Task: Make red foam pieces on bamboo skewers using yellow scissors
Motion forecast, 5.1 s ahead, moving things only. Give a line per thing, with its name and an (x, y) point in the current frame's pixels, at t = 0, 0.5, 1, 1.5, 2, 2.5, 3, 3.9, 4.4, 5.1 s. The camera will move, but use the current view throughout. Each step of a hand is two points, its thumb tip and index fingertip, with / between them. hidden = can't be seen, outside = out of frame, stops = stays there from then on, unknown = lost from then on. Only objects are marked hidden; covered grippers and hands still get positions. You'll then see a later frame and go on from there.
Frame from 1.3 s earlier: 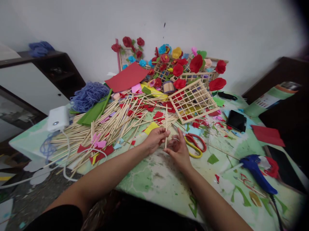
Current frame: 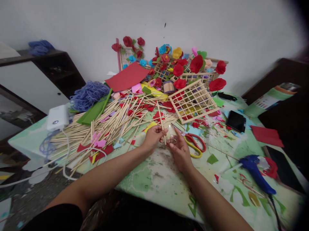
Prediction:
left hand: (169, 129)/(165, 132) (169, 129)/(165, 132) (170, 129)/(166, 132) (170, 130)/(166, 133) (171, 132)/(170, 131) (172, 131)/(171, 132) (171, 131)/(170, 134) (169, 129)/(167, 133) (170, 130)/(168, 134) (168, 128)/(165, 132)
right hand: (172, 143)/(177, 129) (173, 142)/(176, 130) (172, 142)/(176, 130) (173, 143)/(176, 130) (174, 140)/(174, 134) (174, 140)/(174, 133) (174, 140)/(174, 133) (165, 150)/(174, 131) (166, 146)/(174, 130) (179, 140)/(183, 128)

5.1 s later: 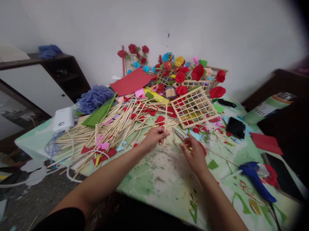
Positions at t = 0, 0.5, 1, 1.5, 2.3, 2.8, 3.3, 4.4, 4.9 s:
bamboo skewer: (165, 126) (163, 124) (168, 127) (170, 136) (174, 141) (174, 141) (174, 142) (173, 142) (171, 135)
scissors with yellow and red handles: (186, 141) (186, 143) (194, 145) (189, 155) (189, 159) (188, 158) (189, 159) (189, 160) (186, 157)
left hand: (171, 133)/(168, 136) (169, 131)/(166, 133) (172, 137)/(169, 139) (175, 144)/(169, 146) (176, 148)/(171, 151) (176, 148)/(171, 151) (176, 149)/(171, 152) (177, 149)/(170, 152) (174, 141)/(173, 142)
right hand: (181, 144)/(185, 133) (192, 149)/(191, 142) (190, 146)/(194, 136) (185, 158)/(183, 143) (182, 162)/(181, 144) (182, 164)/(180, 144) (183, 164)/(180, 144) (184, 159)/(180, 152) (183, 156)/(181, 145)

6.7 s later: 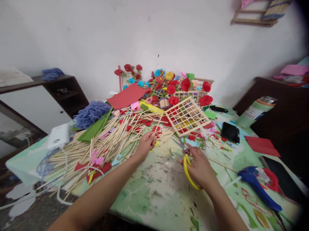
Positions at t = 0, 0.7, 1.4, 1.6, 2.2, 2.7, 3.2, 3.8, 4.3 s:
bamboo skewer: (155, 130) (167, 147) (165, 146) (162, 142) (161, 153) (160, 153) (161, 147) (163, 148) (172, 156)
scissors with yellow and red handles: (187, 159) (199, 156) stops
left hand: (156, 134)/(159, 136) (166, 151)/(166, 152) (162, 148)/(164, 149) (162, 142)/(164, 144) (164, 143)/(168, 143) (160, 140)/(161, 141) (157, 136)/(160, 138) (160, 139)/(162, 137) (168, 157)/(178, 151)
right hand: (183, 160)/(186, 144) (170, 150)/(169, 151) (171, 150)/(168, 151) (171, 148)/(166, 142) (163, 148)/(163, 143) (160, 152)/(161, 147) (162, 153)/(162, 149) (164, 154)/(161, 152) (168, 155)/(169, 154)

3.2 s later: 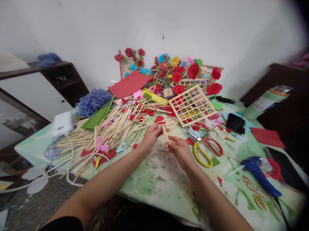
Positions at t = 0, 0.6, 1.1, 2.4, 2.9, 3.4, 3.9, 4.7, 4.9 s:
bamboo skewer: (166, 135) (168, 137) (177, 145) (170, 133) (166, 132) (166, 131) (168, 141) (174, 141) (170, 132)
scissors with yellow and red handles: (204, 146) (204, 146) (204, 146) (201, 145) (196, 144) (200, 144) (192, 140) (188, 137) (188, 140)
left hand: (162, 125)/(165, 127) (165, 128)/(167, 126) (173, 145)/(184, 140) (171, 134)/(172, 136) (169, 132)/(170, 134) (168, 133)/(169, 135) (173, 137)/(174, 138) (177, 142)/(176, 149) (171, 134)/(173, 138)
right hand: (167, 142)/(167, 138) (169, 142)/(166, 141) (174, 143)/(174, 143) (205, 150)/(204, 140) (202, 151)/(202, 141) (206, 147)/(205, 139) (181, 138)/(188, 132) (176, 138)/(186, 130) (179, 139)/(186, 132)

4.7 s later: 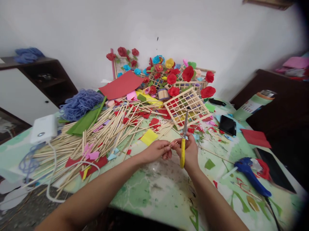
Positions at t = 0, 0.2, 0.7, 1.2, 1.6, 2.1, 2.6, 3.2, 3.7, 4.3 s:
bamboo skewer: (170, 146) (166, 137) (164, 136) (165, 137) (164, 137) (164, 137) (163, 135) (166, 137) stops
scissors with yellow and red handles: (184, 142) (184, 145) (177, 153) (177, 153) (176, 153) (176, 155) (174, 154) (177, 156) stops
left hand: (173, 147)/(172, 155) (167, 139)/(169, 142) (166, 137)/(166, 143) (166, 138)/(163, 146) (167, 139)/(165, 148) (166, 140)/(165, 147) (166, 139)/(163, 143) (166, 139)/(165, 144) (166, 139)/(164, 144) (166, 138)/(162, 147)
right hand: (172, 143)/(182, 134) (176, 144)/(182, 136) (174, 154)/(174, 138) (174, 154)/(175, 138) (174, 154)/(175, 138) (173, 154)/(173, 142) (171, 153)/(171, 143) (171, 154)/(173, 140) (171, 154)/(173, 142) (171, 154)/(173, 143)

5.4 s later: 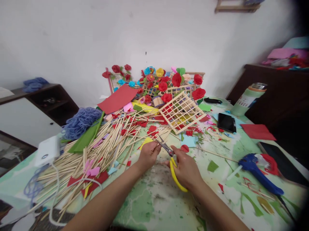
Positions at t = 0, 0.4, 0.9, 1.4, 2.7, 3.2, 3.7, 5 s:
bamboo skewer: (160, 144) (159, 147) (162, 144) (158, 143) (162, 146) (153, 149) (163, 160) (162, 161)
scissors with yellow and red handles: (173, 160) (172, 162) (174, 160) (183, 157) (195, 168) stops
left hand: (161, 145)/(157, 154) (161, 147)/(159, 151) (162, 146)/(160, 154) (161, 145)/(162, 149) (159, 148)/(159, 151) (155, 140)/(156, 141) (168, 153)/(170, 150) (169, 155)/(175, 152)
right hand: (169, 160)/(171, 146) (167, 161)/(170, 145) (169, 159)/(171, 147) (183, 151)/(185, 142) (167, 148)/(165, 150) (172, 151)/(171, 147) (162, 171)/(165, 146) (162, 168)/(164, 146)

